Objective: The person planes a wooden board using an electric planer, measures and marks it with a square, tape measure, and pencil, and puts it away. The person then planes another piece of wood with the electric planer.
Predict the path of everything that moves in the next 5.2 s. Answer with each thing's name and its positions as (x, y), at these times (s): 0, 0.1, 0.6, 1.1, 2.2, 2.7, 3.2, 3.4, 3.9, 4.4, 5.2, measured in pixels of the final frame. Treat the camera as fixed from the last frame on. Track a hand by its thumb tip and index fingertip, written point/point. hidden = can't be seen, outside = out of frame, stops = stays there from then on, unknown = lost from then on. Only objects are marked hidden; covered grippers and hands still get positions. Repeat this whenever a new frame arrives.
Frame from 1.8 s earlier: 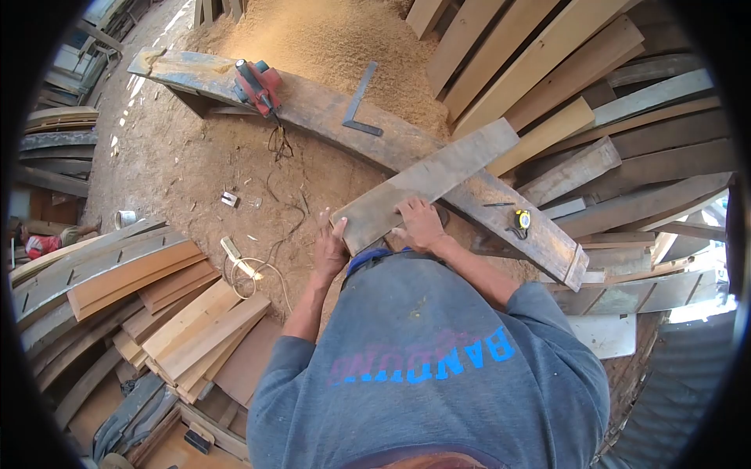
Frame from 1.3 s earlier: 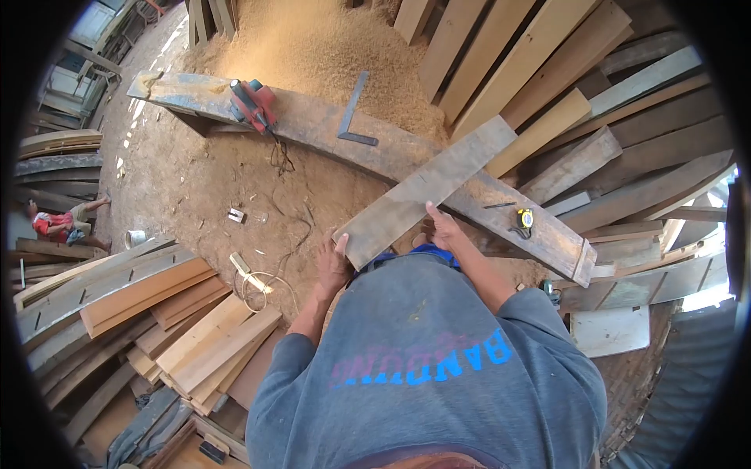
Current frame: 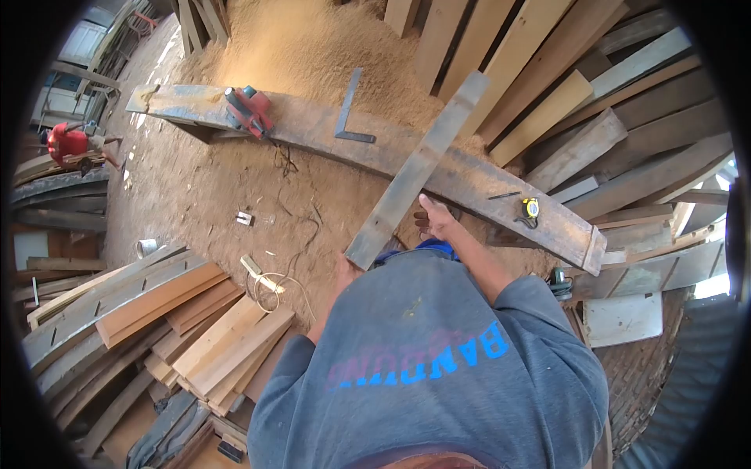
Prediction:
thick wooden board: (422, 164) (422, 166) (422, 167) (417, 155) (400, 152) (405, 142) (401, 151) (401, 151) (401, 150) (402, 152) (378, 157)
left hand: (344, 246)/(357, 240) (349, 250)/(357, 243) (367, 261)/(349, 241) (359, 257)/(332, 233) (358, 248)/(368, 248) (387, 231)/(358, 206) (369, 212)/(358, 215) (366, 212)/(358, 215) (366, 213)/(359, 214) (373, 222)/(363, 227) (358, 215)/(379, 219)
right hand: (419, 196)/(418, 202) (420, 194)/(418, 201) (418, 215)/(415, 213) (416, 217)/(416, 218) (409, 212)/(414, 218) (428, 213)/(428, 221) (440, 218)/(441, 232) (460, 217)/(462, 223) (486, 231)/(489, 238) (454, 217)/(457, 229) (385, 201)/(394, 209)

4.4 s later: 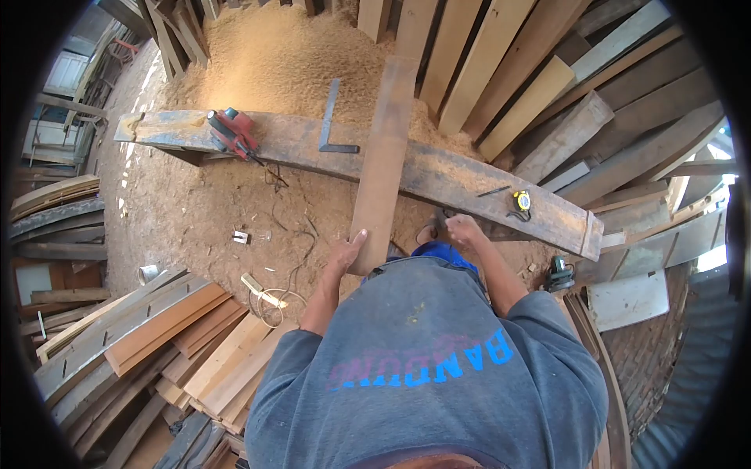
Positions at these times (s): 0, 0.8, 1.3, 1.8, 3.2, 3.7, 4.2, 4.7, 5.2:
thick wooden board: (386, 159) (363, 167) (363, 164) (365, 159) (364, 155) (371, 155) (385, 165) (393, 156) (410, 160)
left hand: (364, 233)/(356, 237) (348, 227)/(370, 229) (352, 229)/(372, 230) (354, 228)/(373, 231) (353, 231)/(367, 237) (358, 230)/(350, 240) (365, 230)/(363, 225) (381, 241)/(353, 220) (389, 262)/(360, 226)
right hand: (445, 219)/(449, 230) (373, 211)/(382, 218) (374, 215)/(383, 220) (358, 216)/(357, 219) (400, 223)/(406, 215) (371, 228)/(373, 220) (377, 231)/(381, 238) (387, 235)/(394, 241) (395, 243)/(391, 246)

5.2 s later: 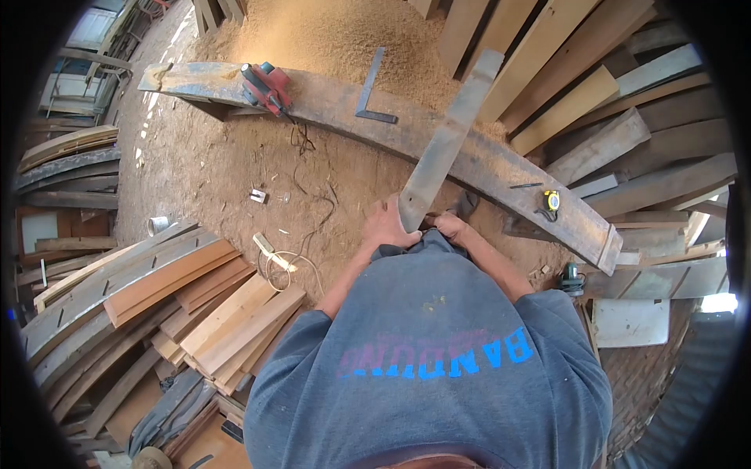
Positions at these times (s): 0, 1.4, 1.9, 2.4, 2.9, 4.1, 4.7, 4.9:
thick wooden board: (451, 138) (440, 129) (427, 131) (428, 125) (413, 114) (165, 102) (145, 67) (144, 63)
left hand: (418, 238)/(393, 197) (401, 229)/(388, 195) (406, 219)/(397, 213) (406, 221)/(390, 215) (400, 219)/(382, 216) (182, 128)/(199, 103) (138, 87)/(163, 57) (136, 85)/(159, 54)
right hand: (422, 221)/(416, 223) (435, 193)/(431, 202) (464, 128)/(463, 134) (443, 102)/(448, 108) (422, 81)/(424, 85) (275, 72)/(288, 69) (365, 120)/(372, 111) (376, 124)/(381, 113)

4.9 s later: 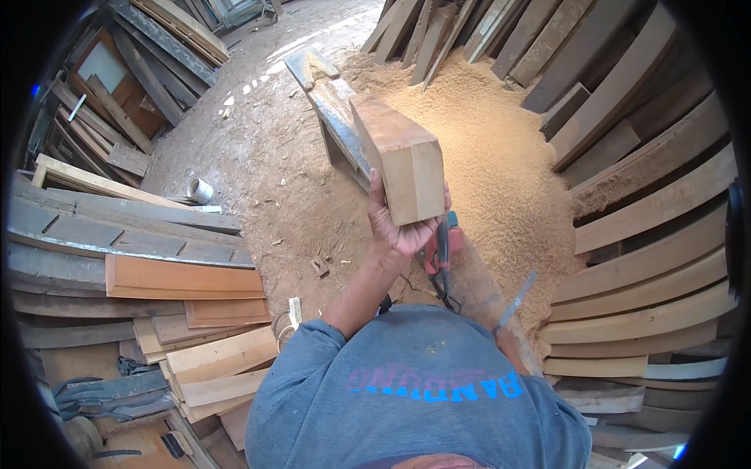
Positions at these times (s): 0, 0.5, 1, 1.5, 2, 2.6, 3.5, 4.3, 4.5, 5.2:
thick wooden board: (397, 148) (369, 161) (360, 171) (349, 185) (377, 199) (383, 207) (392, 171) (388, 171) (398, 154) (389, 172)
red electric planer: (444, 242) (444, 242) (444, 242) (444, 242) (433, 234) (434, 232) (434, 230) stops
left hand: (365, 172)/(423, 160) (340, 202)/(406, 177) (340, 216)/(400, 190) (344, 243)/(387, 222) (356, 274)/(370, 270) (388, 283)/(374, 288) (373, 266)/(348, 251) (360, 241)/(342, 221) (356, 229)/(336, 191) (360, 236)/(355, 238)
right hand: (492, 341)/(499, 331) (490, 338)/(495, 334) (493, 337)/(496, 333) (494, 323)/(503, 316) (435, 227)/(443, 219) (430, 228)/(432, 228) stops

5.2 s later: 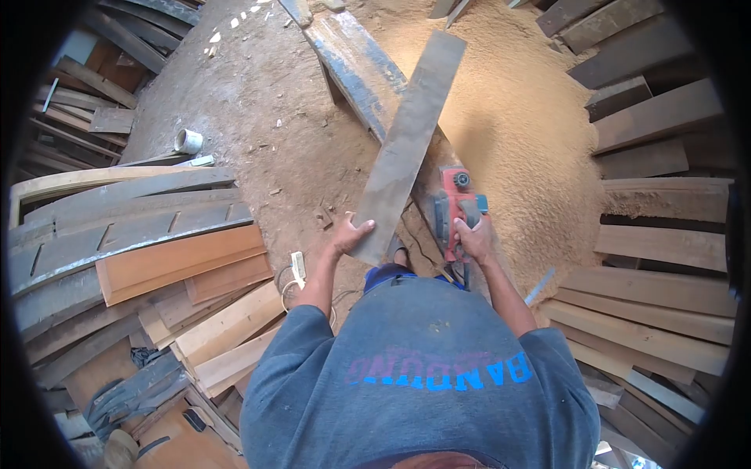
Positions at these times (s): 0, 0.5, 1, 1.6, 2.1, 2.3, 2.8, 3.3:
thick wooden board: (410, 141) (383, 151) (383, 113) (374, 98) (377, 101) (381, 109) (368, 88) (377, 108)
red electric planer: (460, 212) (461, 221) (476, 208) (387, 153) (390, 146) (417, 200) (351, 102) (343, 73)
left hand: (372, 223)/(366, 217) (402, 234)/(400, 232) (392, 165)/(413, 164) (373, 186)/(403, 186) (377, 194)/(402, 198) (377, 193)/(403, 193) (379, 193)/(407, 197) (379, 192)/(407, 198)
right hand: (457, 220)/(458, 218) (457, 226)/(455, 219) (475, 217)/(472, 212) (397, 165)/(400, 176) (390, 141)/(393, 156) (424, 224)/(426, 224) (368, 109)/(373, 123) (352, 60)/(355, 76)

